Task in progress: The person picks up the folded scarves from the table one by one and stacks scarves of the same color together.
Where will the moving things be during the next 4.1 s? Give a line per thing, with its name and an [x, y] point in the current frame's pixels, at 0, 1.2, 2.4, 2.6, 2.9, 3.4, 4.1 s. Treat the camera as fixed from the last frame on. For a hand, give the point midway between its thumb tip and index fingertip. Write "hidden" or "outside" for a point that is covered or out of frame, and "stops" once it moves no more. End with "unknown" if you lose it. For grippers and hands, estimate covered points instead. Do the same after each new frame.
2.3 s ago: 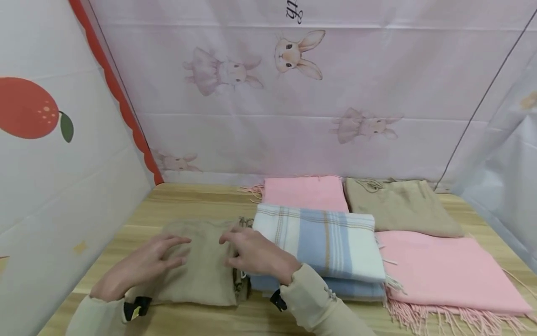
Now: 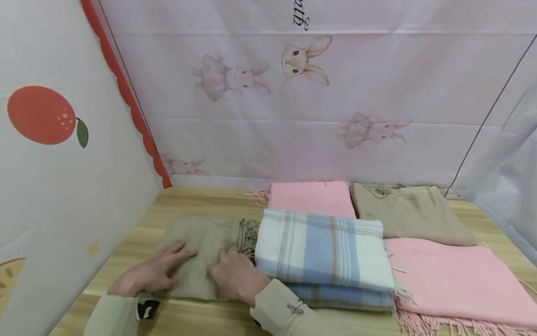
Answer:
left hand: [182, 268] [197, 249] [215, 231] [218, 227] [223, 223] [230, 218] [240, 212]
right hand: [214, 280] [231, 247] [278, 214] [284, 211] [293, 210] [304, 206] [316, 200]

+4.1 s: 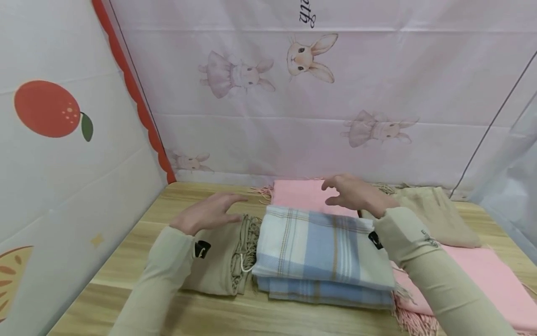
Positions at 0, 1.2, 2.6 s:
left hand: [243, 207] [266, 199] [315, 192]
right hand: [319, 197] [344, 194] [387, 199]

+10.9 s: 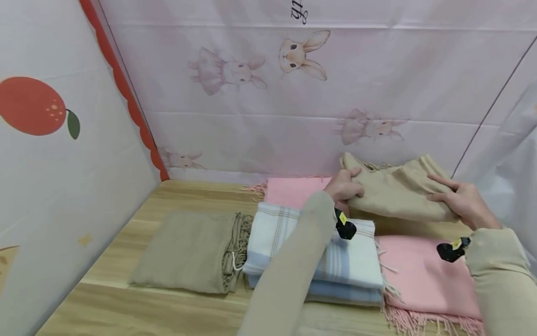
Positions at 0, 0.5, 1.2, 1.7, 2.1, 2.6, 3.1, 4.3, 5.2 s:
folded khaki scarf with loose tassels on top: [397, 192] [390, 189] [376, 182] [369, 181] [363, 181] [354, 182] [342, 183] [328, 185] [313, 192]
left hand: [357, 180] [349, 176] [334, 171] [327, 170] [322, 171] [314, 172] [303, 173] [287, 175] [272, 180]
right hand: [419, 183] [409, 179] [397, 175] [391, 174] [388, 174] [380, 176] [369, 178] [357, 179] [343, 185]

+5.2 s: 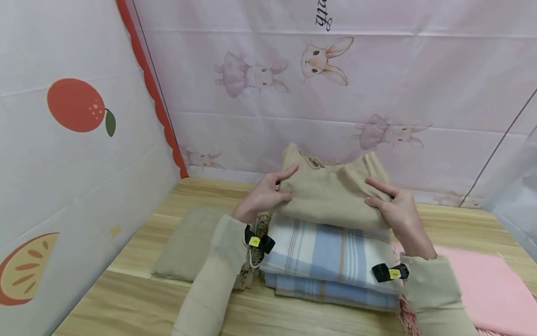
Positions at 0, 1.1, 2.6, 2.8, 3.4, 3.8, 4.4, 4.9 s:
folded khaki scarf with loose tassels on top: [331, 194] [314, 196] [285, 202] [277, 203] [266, 204] [261, 205] [251, 206] [242, 210]
left hand: [292, 181] [275, 183] [244, 191] [239, 192] [227, 194] [222, 194] [212, 196] [203, 200]
right hand: [362, 189] [348, 192] [317, 196] [311, 197] [302, 199] [296, 199] [286, 201] [276, 205]

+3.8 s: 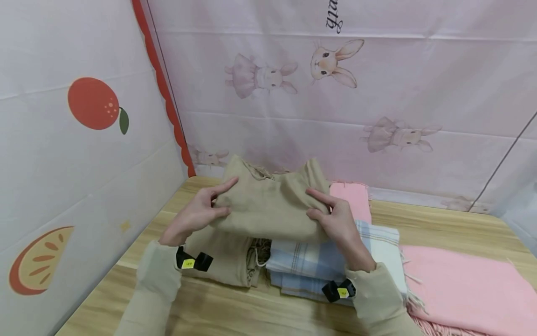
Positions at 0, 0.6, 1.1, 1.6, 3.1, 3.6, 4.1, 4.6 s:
folded khaki scarf with loose tassels on top: [268, 204] [259, 206] [250, 210] [241, 212] [226, 220] [222, 228] [219, 236] [218, 241]
left hand: [231, 193] [221, 195] [211, 199] [203, 202] [188, 207] [188, 213] [190, 223] [187, 235]
right hand: [304, 200] [294, 202] [284, 206] [275, 208] [256, 219] [250, 227] [251, 233] [251, 251]

